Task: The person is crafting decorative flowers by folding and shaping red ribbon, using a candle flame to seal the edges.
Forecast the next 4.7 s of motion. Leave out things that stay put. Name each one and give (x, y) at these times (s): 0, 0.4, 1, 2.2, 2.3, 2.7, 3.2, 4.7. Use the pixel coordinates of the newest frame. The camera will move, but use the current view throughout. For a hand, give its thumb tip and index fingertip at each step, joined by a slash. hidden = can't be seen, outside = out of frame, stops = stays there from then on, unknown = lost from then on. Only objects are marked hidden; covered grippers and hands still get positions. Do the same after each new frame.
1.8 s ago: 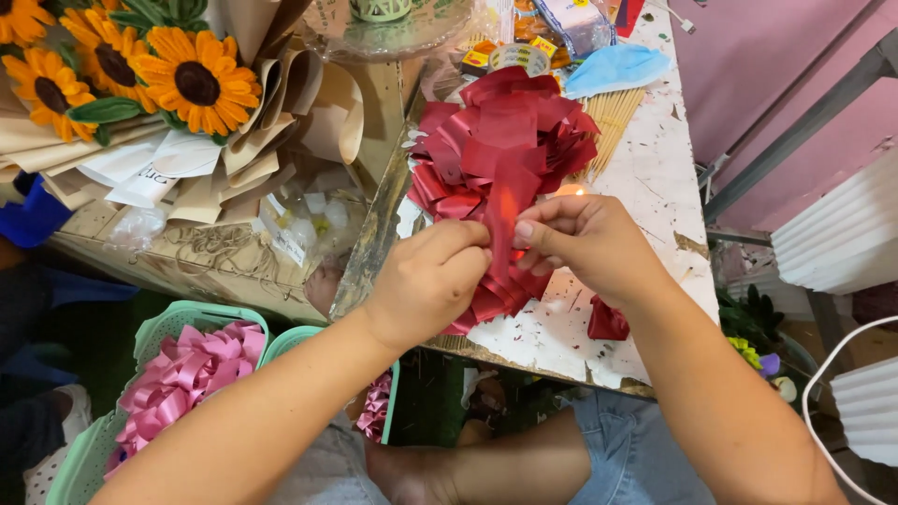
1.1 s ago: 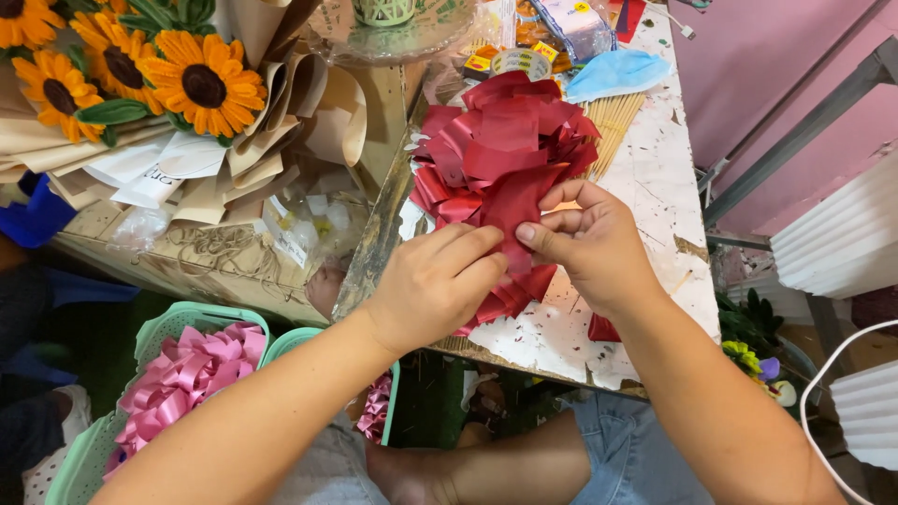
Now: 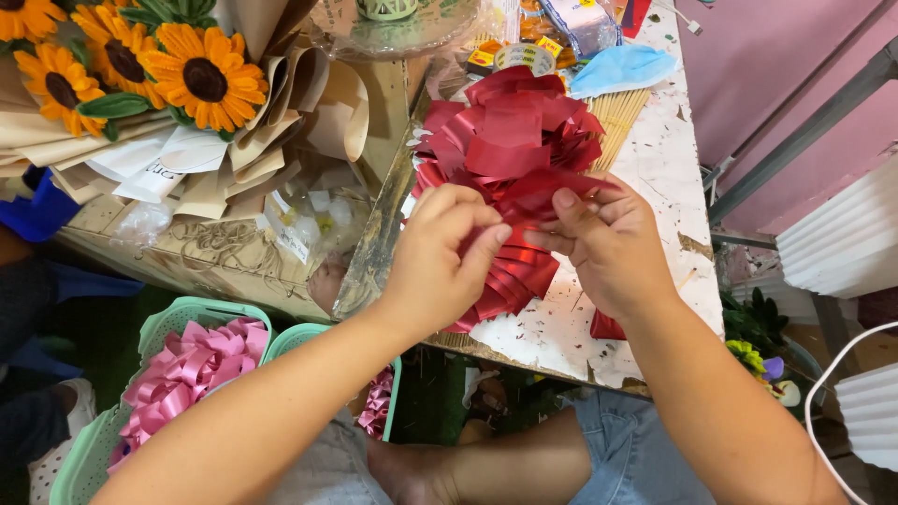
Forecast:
red satin ribbon piece: (540, 199) (538, 205) (526, 227) (620, 158) (617, 161) (608, 171) (579, 188) (508, 283)
left hand: (502, 224)/(498, 226) (511, 247)/(508, 200) (494, 256)/(494, 251) (457, 216)/(443, 158) (456, 217)/(445, 159) (456, 217)/(445, 159) (508, 245)/(492, 200) (507, 264)/(515, 258)
right hand: (554, 190)/(555, 188) (540, 221)/(569, 184) (506, 262)/(532, 193) (597, 202)/(643, 150) (594, 204)/(639, 151) (598, 219)/(633, 161) (539, 231)/(602, 146) (509, 271)/(534, 211)

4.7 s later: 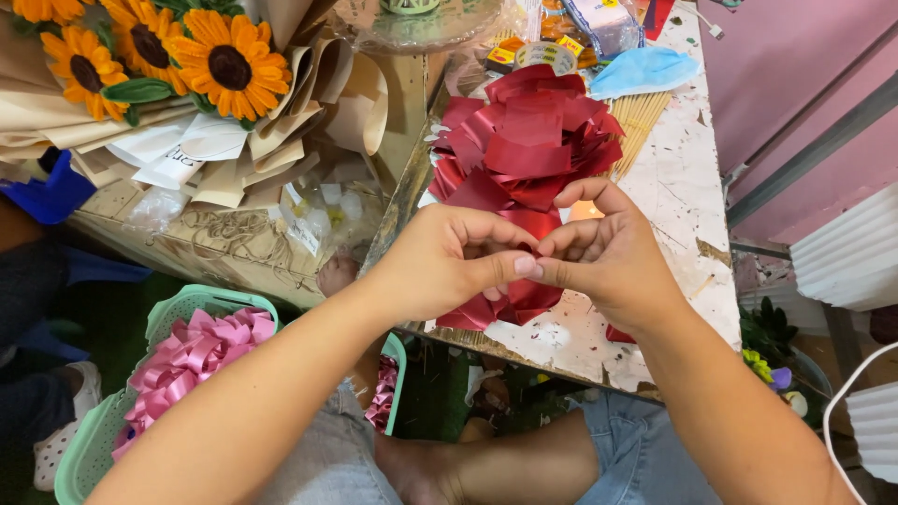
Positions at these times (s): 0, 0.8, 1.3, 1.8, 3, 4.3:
red satin ribbon piece: (530, 281) (530, 288) (630, 217) (616, 214) (557, 287) (649, 316)
left hand: (532, 262)/(539, 256) (520, 260)/(528, 252) (490, 231)/(495, 193) (485, 231)/(495, 191) (525, 239)/(538, 240) (490, 242)/(526, 222)
right hand: (531, 269)/(559, 209) (537, 257)/(562, 201) (641, 187)/(687, 149) (628, 191)/(671, 146) (561, 255)/(605, 202) (614, 234)/(563, 233)

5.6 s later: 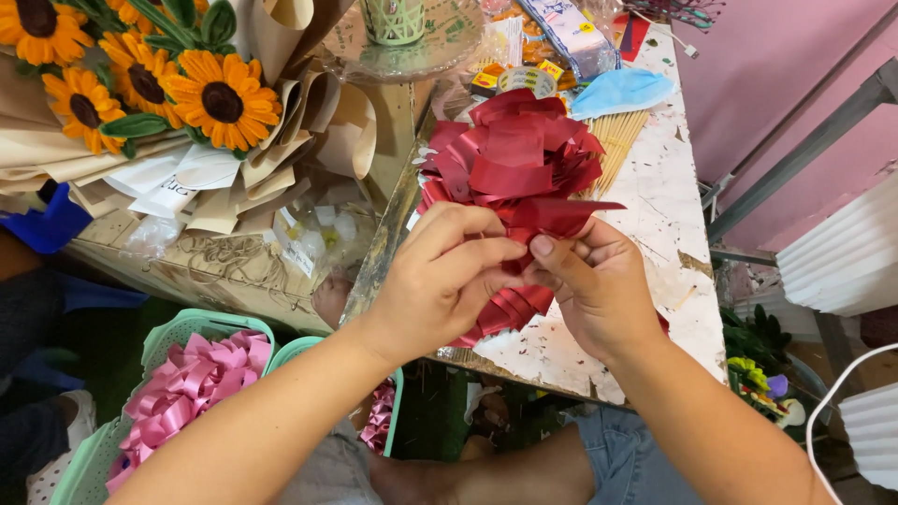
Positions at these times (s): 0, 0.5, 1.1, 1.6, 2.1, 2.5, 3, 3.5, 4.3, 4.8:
red satin ribbon piece: (550, 220) (553, 220) (547, 203) (584, 206) (629, 177) (609, 187) (594, 190) (528, 250) (514, 291) (516, 295)
left hand: (508, 258)/(519, 249) (507, 258)/(518, 258) (514, 253)/(508, 252) (513, 251)/(474, 181) (463, 230)/(431, 160) (462, 232)/(434, 161) (490, 244)/(477, 185) (502, 238)/(495, 179) (509, 260)/(523, 255) (500, 267)/(514, 262)
right hand: (542, 246)/(541, 225) (540, 246)/(550, 212) (536, 254)/(563, 234) (557, 236)/(613, 194) (601, 210)/(648, 169) (588, 225)/(629, 186) (562, 215)/(631, 181) (505, 298)/(553, 243) (517, 273)/(540, 216) (528, 267)/(547, 211)

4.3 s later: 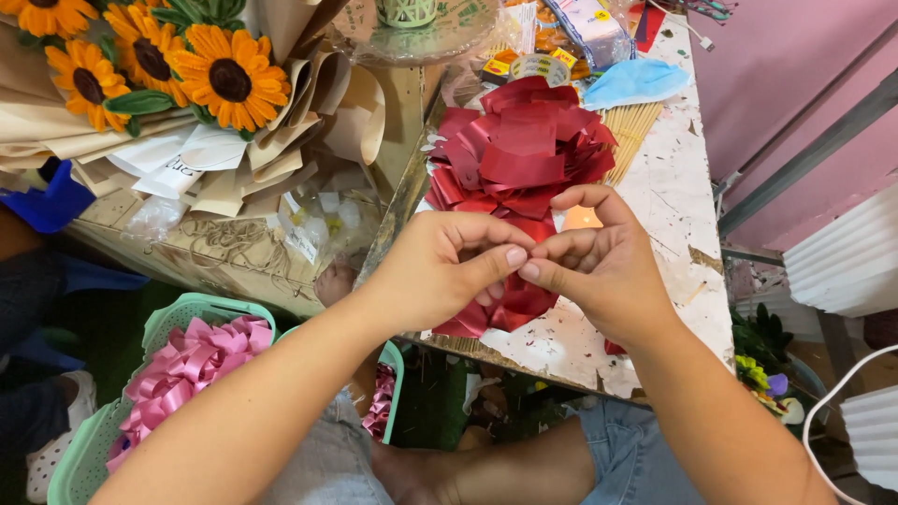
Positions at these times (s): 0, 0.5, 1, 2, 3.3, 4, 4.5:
red satin ribbon piece: (525, 288) (526, 292) (590, 249) (610, 225) (638, 303) (632, 308) (642, 291)
left hand: (522, 256)/(535, 250) (510, 263)/(525, 258) (513, 248)/(514, 194) (489, 241)/(494, 197) (497, 258)/(514, 210) (508, 258)/(526, 236) (521, 271)/(540, 251)
right hand: (527, 269)/(553, 211) (539, 263)/(560, 206) (598, 214)/(642, 169) (617, 202)/(659, 169) (622, 273)/(633, 244) (647, 288)/(647, 277) (650, 284)/(654, 277)

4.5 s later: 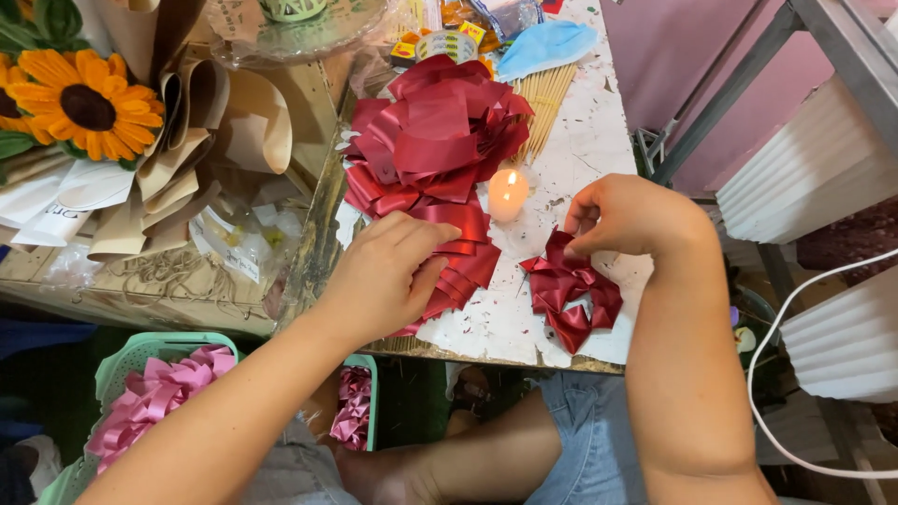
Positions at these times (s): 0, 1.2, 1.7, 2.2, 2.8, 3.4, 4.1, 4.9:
red satin ribbon piece: (567, 258) (431, 284) (436, 277) (471, 263) (525, 199) (524, 205) (527, 228) (470, 311)
left hand: (439, 260)/(454, 237) (435, 248)/(430, 206) (431, 250)/(434, 197) (436, 255)/(414, 187) (397, 236)/(378, 175) (398, 237)/(384, 179) (402, 238)/(392, 190) (462, 286)/(439, 253)
right hand: (572, 250)/(577, 242) (447, 260)/(451, 258) (448, 262)/(452, 209) (473, 228)/(495, 173) (530, 169)/(571, 137) (527, 175)/(563, 141) (524, 202)/(556, 160) (472, 280)/(502, 233)

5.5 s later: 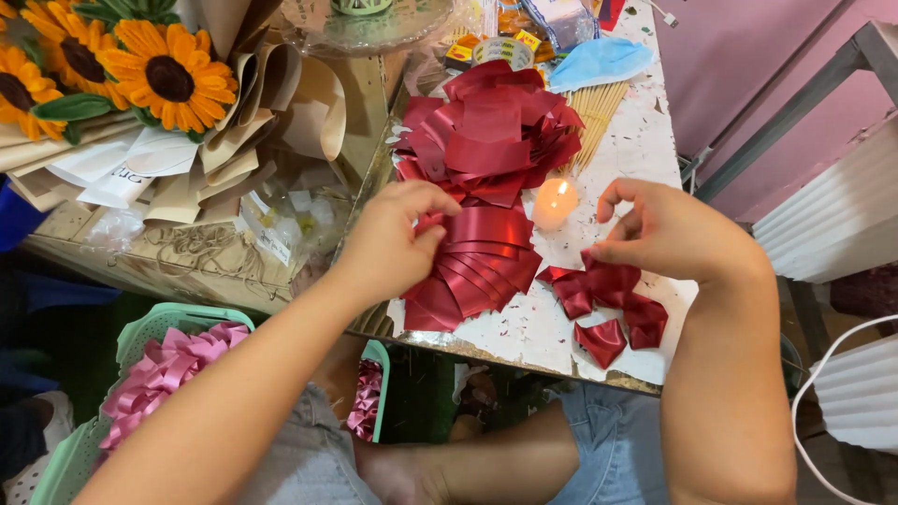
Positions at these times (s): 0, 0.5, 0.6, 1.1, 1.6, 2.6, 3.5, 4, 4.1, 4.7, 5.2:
red satin ribbon piece: (485, 227) (489, 230) (489, 234) (472, 231) (521, 212) (524, 200) (595, 159) (603, 160) (599, 163) (606, 152) (511, 251)
left hand: (436, 231)/(455, 216) (449, 247)/(474, 228) (454, 258)/(469, 251) (441, 247)/(442, 220) (499, 263)/(521, 259) (480, 231)/(485, 230) (471, 234)/(441, 165) (446, 217)/(421, 159) (444, 219)/(421, 159) (453, 218)/(435, 166) (497, 240)/(496, 259)
right hand: (590, 254)/(605, 235) (555, 234)/(559, 222) (516, 255)/(504, 221) (501, 252)/(489, 224) (545, 186)/(555, 202) (506, 225)/(543, 175) (571, 196)/(626, 141) (579, 189)/(626, 151) (576, 191)/(622, 152) (570, 189)/(629, 130) (499, 291)/(526, 204)

